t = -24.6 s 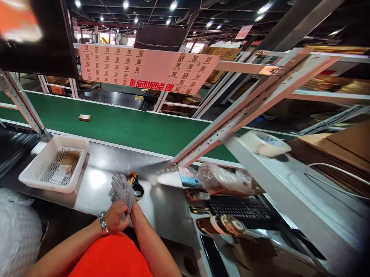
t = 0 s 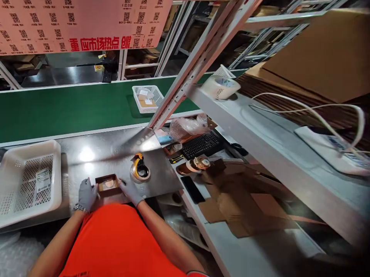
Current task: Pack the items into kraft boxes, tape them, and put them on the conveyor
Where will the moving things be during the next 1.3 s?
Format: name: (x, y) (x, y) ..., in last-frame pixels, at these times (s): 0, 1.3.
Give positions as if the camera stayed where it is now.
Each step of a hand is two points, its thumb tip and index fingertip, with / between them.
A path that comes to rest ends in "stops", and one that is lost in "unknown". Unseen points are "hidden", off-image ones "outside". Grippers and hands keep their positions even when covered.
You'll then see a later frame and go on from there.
left hand: (96, 184)/(94, 178) (106, 181)/(103, 180)

